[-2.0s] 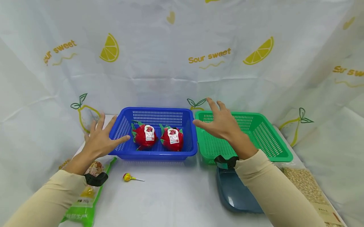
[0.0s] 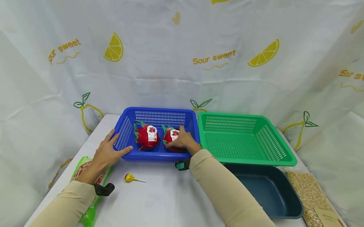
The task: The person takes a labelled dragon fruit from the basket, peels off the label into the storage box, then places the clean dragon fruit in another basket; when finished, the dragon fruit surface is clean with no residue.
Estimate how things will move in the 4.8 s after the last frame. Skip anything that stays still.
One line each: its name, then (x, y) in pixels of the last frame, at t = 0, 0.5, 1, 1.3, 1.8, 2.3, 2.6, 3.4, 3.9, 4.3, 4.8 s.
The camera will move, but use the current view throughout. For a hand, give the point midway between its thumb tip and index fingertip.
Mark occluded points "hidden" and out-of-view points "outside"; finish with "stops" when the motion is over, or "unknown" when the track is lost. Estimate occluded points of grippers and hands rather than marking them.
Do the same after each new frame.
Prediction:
red dragon fruit: (173, 139) (175, 136) (182, 131) (187, 142) (190, 170) (188, 188) stops
white fruit label sticker: (175, 134) (176, 131) (189, 129) (196, 141) (201, 167) (194, 182) stops
right hand: (178, 135) (178, 134) (189, 130) (194, 140) (198, 168) (193, 186) (191, 188) (192, 182) (193, 182) stops

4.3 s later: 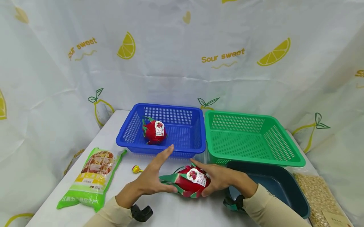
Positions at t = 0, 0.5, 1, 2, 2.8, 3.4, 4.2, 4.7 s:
white fruit label sticker: (197, 177) (197, 177) (196, 177) (200, 178) (241, 185) (238, 187) stops
left hand: (179, 168) (191, 176) (195, 181) stops
right hand: (199, 177) (200, 177) (200, 168) (201, 174) (250, 177) (244, 186) (281, 154) (296, 147)

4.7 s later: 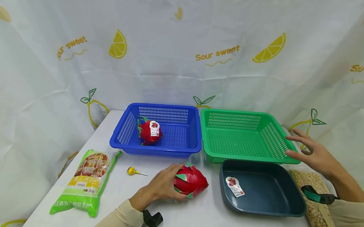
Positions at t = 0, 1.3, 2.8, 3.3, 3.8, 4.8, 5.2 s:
red dragon fruit: (190, 181) (251, 132) (266, 148) (262, 147) stops
left hand: (191, 181) (251, 128) (270, 142) (267, 128) (249, 119) (164, 119) (138, 123)
right hand: (292, 144) (294, 155) stops

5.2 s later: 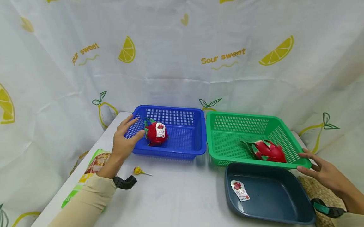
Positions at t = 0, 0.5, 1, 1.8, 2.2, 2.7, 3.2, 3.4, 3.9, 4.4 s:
white fruit label sticker: (160, 131) (160, 131) (160, 131) (160, 131) (160, 131) (160, 131) (160, 131) (160, 131) (160, 128) (163, 123)
left hand: (144, 125) (135, 130) (135, 136) (134, 136) unknown
right hand: (301, 160) (302, 161) (311, 151) (262, 110) (216, 109) (180, 115) (167, 122) (163, 124) (159, 132) (163, 125)

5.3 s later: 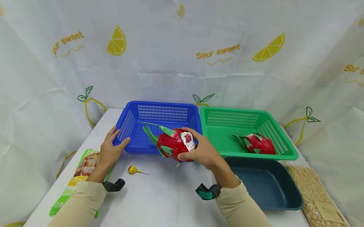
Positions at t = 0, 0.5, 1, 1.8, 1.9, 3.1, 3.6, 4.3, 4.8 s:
red dragon fruit: (176, 144) (184, 170) (184, 180) (183, 178) (183, 178) (186, 177) stops
white fruit label sticker: (188, 141) (197, 168) (194, 175) (192, 170) (192, 170) (193, 170) (193, 170) (194, 170) (222, 153)
left hand: (127, 134) (127, 133) (126, 133) (152, 148) (162, 155) (191, 174) stops
right hand: (184, 142) (191, 168) (191, 178) (192, 175) (192, 175) (196, 173) (193, 164) (195, 165) (226, 148)

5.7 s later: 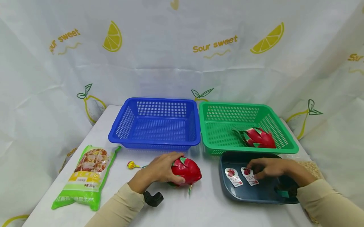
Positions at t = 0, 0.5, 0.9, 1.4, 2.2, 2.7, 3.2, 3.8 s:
red dragon fruit: (185, 172) (185, 171) (185, 172) (185, 172) (185, 172) (187, 171) (212, 137) (230, 123)
left hand: (189, 167) (189, 167) (189, 167) (189, 169) (189, 170) (190, 170) (214, 134) (234, 122)
right hand: (257, 176) (256, 171) (270, 159) (295, 135) (291, 147) stops

